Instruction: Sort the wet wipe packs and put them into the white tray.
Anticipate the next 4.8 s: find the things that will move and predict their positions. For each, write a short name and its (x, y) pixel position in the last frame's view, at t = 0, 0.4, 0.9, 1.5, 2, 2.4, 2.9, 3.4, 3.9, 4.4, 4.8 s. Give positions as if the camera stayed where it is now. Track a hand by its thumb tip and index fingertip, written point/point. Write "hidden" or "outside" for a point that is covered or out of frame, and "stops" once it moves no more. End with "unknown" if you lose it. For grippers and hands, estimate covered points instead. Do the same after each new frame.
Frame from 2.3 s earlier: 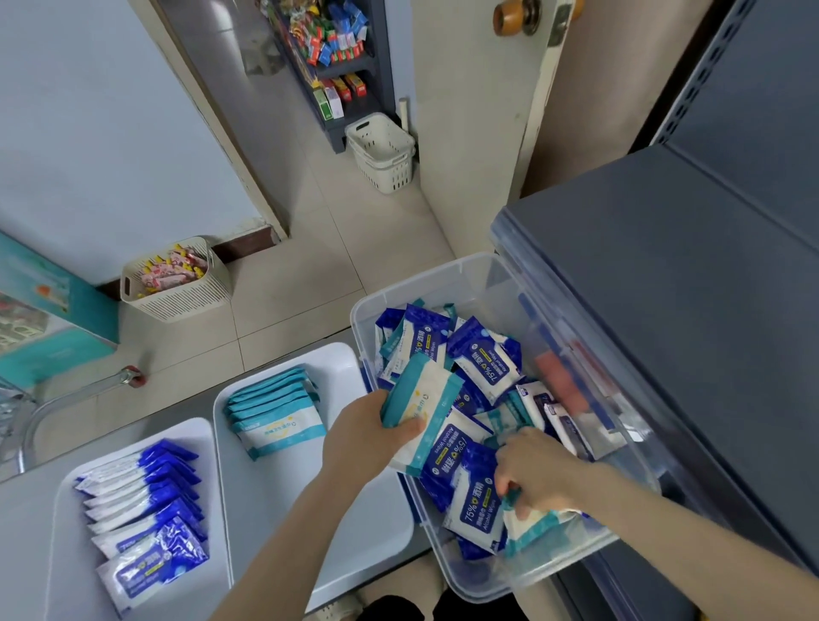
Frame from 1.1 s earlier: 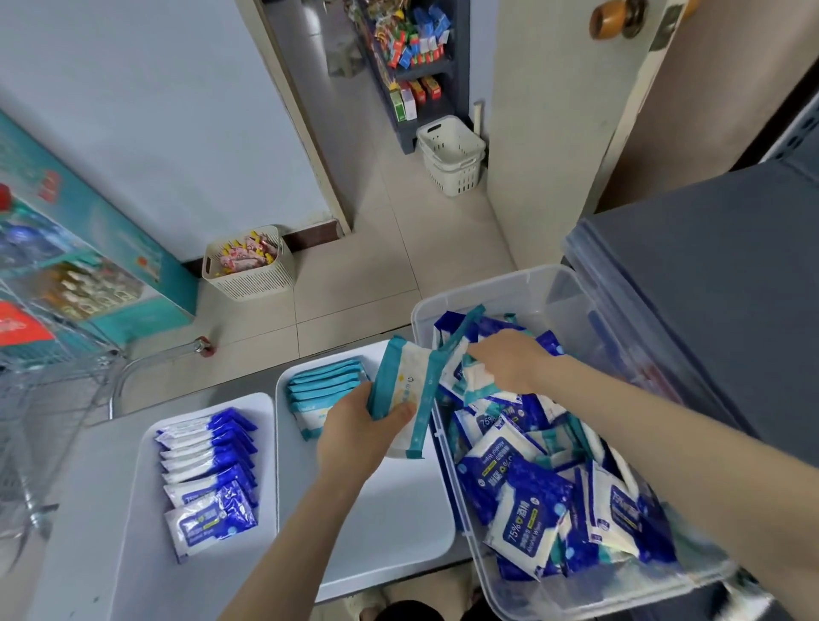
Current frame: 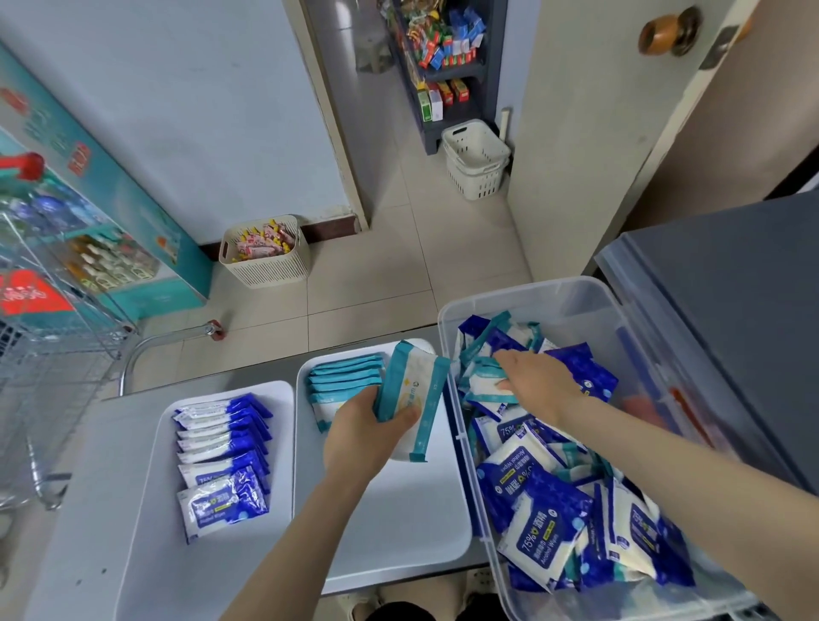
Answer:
bunch of teal wet wipe packs: (413, 399) (339, 427) (356, 458) (350, 453) (352, 433) (359, 450) stops
bunch of teal wet wipe packs: (493, 382) (399, 349) (341, 406) (348, 412) (359, 408) (357, 418) stops
bunch of blue wet wipe packs: hidden hidden (496, 369) (496, 369) (496, 369) (496, 369) (496, 369) (510, 378) (476, 378) (502, 410) (494, 396)
left hand: (412, 402)/(399, 403) (337, 431)/(322, 417) (346, 492)/(344, 467) (334, 489)/(334, 463) (342, 463)/(339, 430) (367, 409)/(371, 395) (491, 387)/(504, 384) (521, 390)/(520, 387) (468, 375)/(462, 367) (516, 410)/(502, 395) (500, 407)/(485, 392)
right hand: (497, 377)/(499, 358) (408, 341)/(418, 324) (355, 403)/(352, 397) (375, 413)/(372, 407) (379, 397)/(380, 408) (420, 385)/(409, 375) (565, 405)/(535, 387) (525, 376)/(520, 368) (530, 438)/(536, 439) (503, 371)/(497, 374) (524, 401)/(522, 387)

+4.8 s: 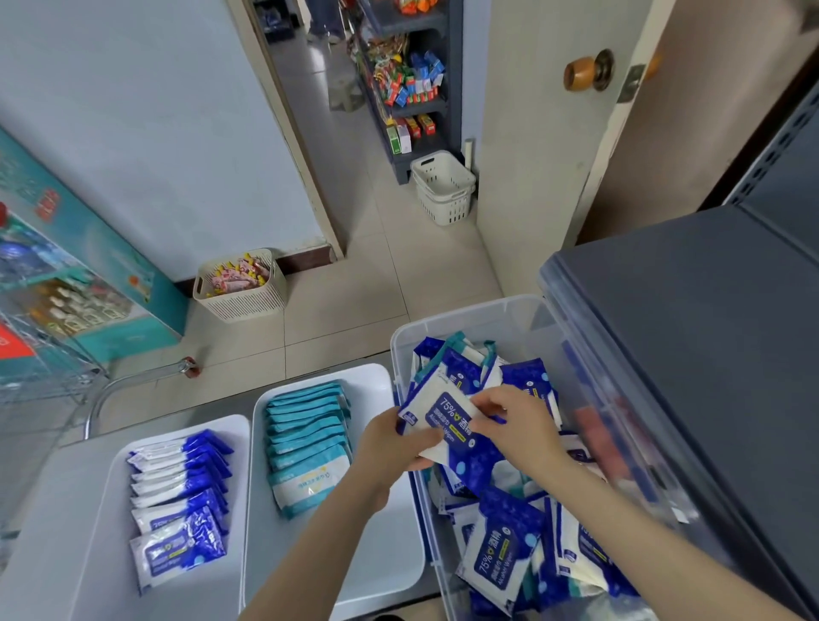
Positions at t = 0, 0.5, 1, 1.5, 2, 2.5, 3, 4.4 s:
bunch of blue wet wipe packs: (445, 416) (446, 437) (456, 421) (416, 402) (392, 401) (362, 416) (345, 420) (197, 542)
bunch of blue wet wipe packs: (531, 387) (531, 387) (531, 387) (520, 386) (514, 407) (457, 410) (417, 373) (140, 538)
left hand: (441, 426)/(429, 413) (440, 438)/(429, 421) (464, 431)/(447, 405) (415, 416)/(389, 416) (393, 416)/(365, 417) (360, 430)/(333, 442) (339, 437)/(316, 437) (162, 546)/(188, 506)
right hand: (467, 419)/(467, 406) (464, 435)/(461, 409) (459, 418)/(447, 399) (532, 410)/(506, 407) (501, 382)/(488, 381) (462, 392)/(437, 380) (435, 371)/(427, 355) (180, 527)/(200, 503)

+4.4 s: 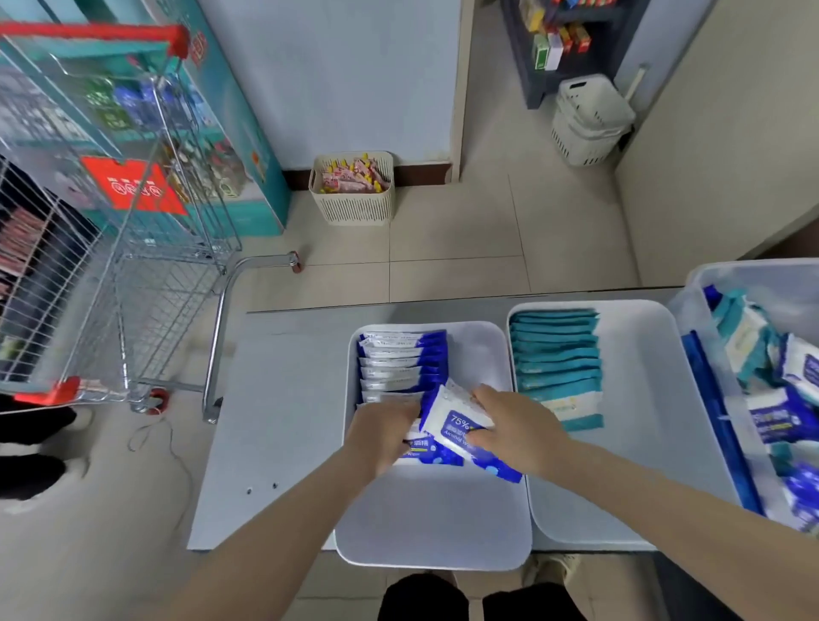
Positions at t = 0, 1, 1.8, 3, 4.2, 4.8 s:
bunch of blue wet wipe packs: (466, 430) (395, 484) (416, 492) hidden hidden hidden
left hand: (409, 437)/(427, 404) (378, 425)/(402, 406) (362, 504)/(390, 451) outside outside outside
right hand: (469, 426)/(480, 407) (422, 468)/(425, 455) (449, 465)/(447, 445) outside outside outside

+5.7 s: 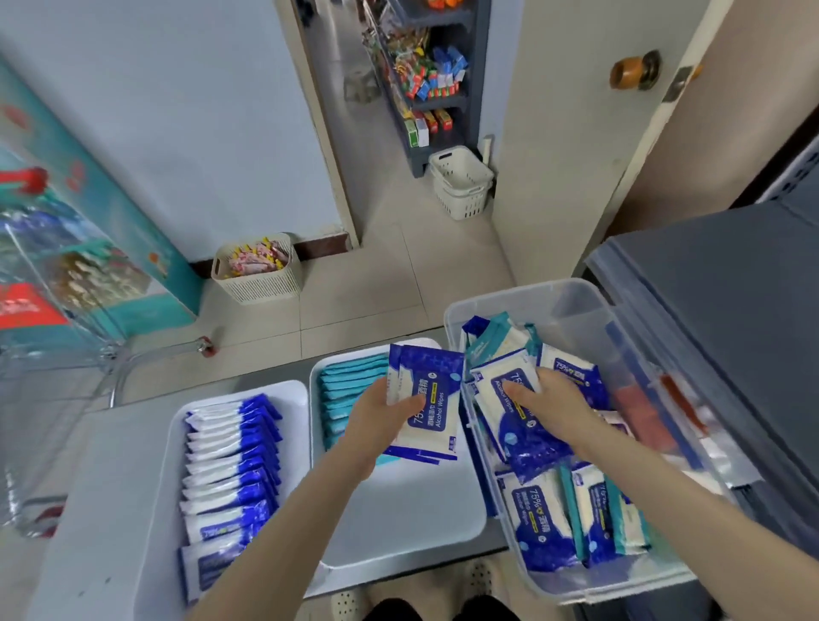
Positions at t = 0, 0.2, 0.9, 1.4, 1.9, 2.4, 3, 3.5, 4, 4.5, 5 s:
bunch of blue wet wipe packs: (424, 401) (364, 413) (213, 510) (223, 548) (232, 525) (234, 538) (219, 544) (224, 539) hidden hidden hidden
bunch of blue wet wipe packs: (520, 414) (459, 420) (307, 463) (247, 507) (219, 570) (226, 582) (215, 589) (218, 583) (208, 588) stops
left hand: (421, 388)/(411, 377) (358, 404)/(348, 393) (199, 514)/(193, 496) (194, 574)/(209, 544) (204, 544)/(215, 514) (193, 572)/(209, 545) (181, 538)/(213, 515) (200, 581)/(207, 536) (231, 478)/(240, 464) (415, 423)/(423, 405) (522, 440)/(524, 425)
right hand: (503, 382)/(512, 390) (445, 389)/(448, 395) (289, 467)/(309, 435) (238, 506)/(257, 480) (245, 557)/(243, 544) (251, 568)/(249, 556) (255, 568)/(255, 562) (258, 571)/(266, 565) (270, 482)/(269, 468) (468, 444)/(460, 412) (584, 483)/(569, 467)

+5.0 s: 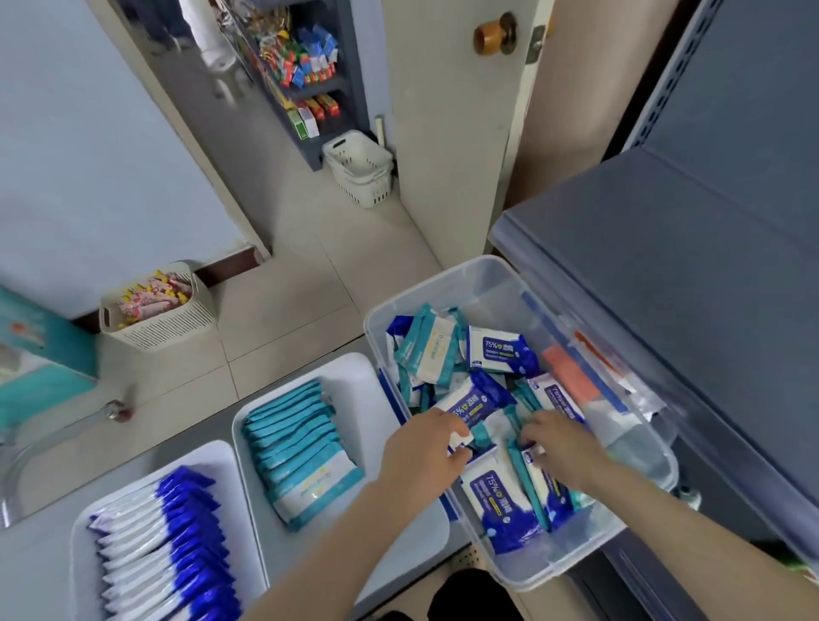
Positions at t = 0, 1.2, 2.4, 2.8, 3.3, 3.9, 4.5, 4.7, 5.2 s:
bunch of blue wet wipe packs: hidden (471, 425) (475, 395) (421, 362) (403, 370) (347, 408) (203, 514) (164, 547) (128, 534)
bunch of blue wet wipe packs: (502, 351) (502, 351) (502, 351) (480, 347) (458, 416) (448, 362) (307, 476) (275, 509) (194, 564)
left hand: (468, 440)/(468, 422) (465, 410)/(465, 407) (471, 411)/(444, 403) (421, 383)/(401, 389) (409, 385)/(385, 390) (348, 417)/(332, 423) (201, 528)/(186, 533) (159, 568)/(146, 570) (106, 549)/(112, 521)
right hand: (536, 455)/(521, 442) (557, 402)/(535, 390) (484, 382)/(477, 366) (489, 357)/(489, 336) (462, 396)/(448, 386) (437, 358)/(446, 337) (281, 481)/(289, 457) (248, 525)/(258, 492) (178, 579)/(192, 543)

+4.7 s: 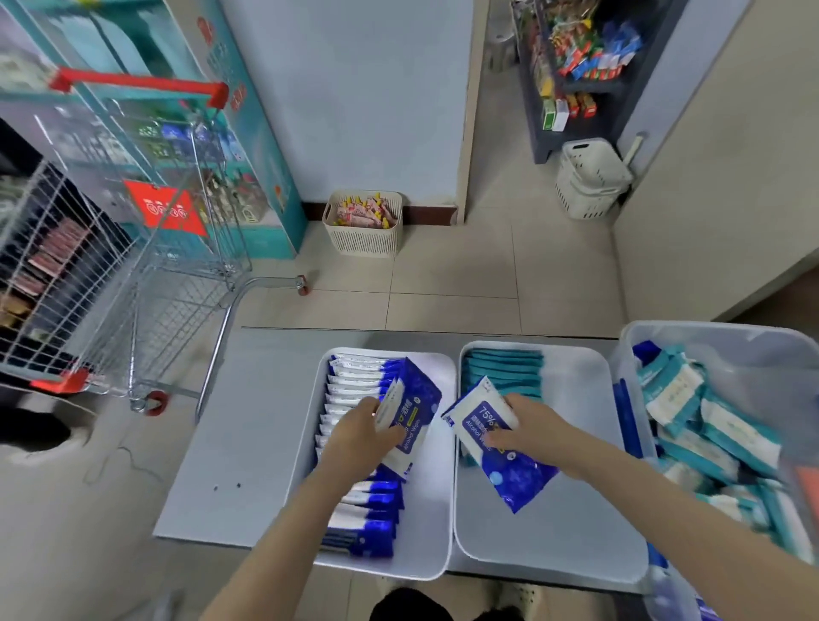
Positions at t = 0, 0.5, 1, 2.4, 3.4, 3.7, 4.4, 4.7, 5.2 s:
bunch of blue wet wipe packs: (407, 414) (362, 385) (366, 370) (359, 372) stops
bunch of blue wet wipe packs: (499, 442) (404, 438) (344, 414) stops
teal wet wipe pack: hidden hidden hidden (713, 446) (767, 462) (756, 458) (735, 453) (715, 455) (740, 467)
teal wet wipe pack: hidden hidden hidden hidden hidden (773, 518) (764, 491) (750, 482) (735, 464)
left hand: (399, 427)/(385, 421) (345, 386)/(351, 368) (341, 371)/(362, 353) (586, 432)/(600, 419) (755, 443)/(744, 456) (721, 463)/(729, 436) (740, 460)/(734, 452) (729, 478)/(721, 458) (724, 454)/(713, 440)
right hand: (482, 440)/(490, 419) (401, 444)/(415, 424) (353, 410)/(354, 389) (637, 464)/(621, 441) (797, 511)/(770, 463) (799, 533)/(765, 501) (788, 452)/(804, 468) (772, 455)/(777, 451) (766, 464)/(777, 457)

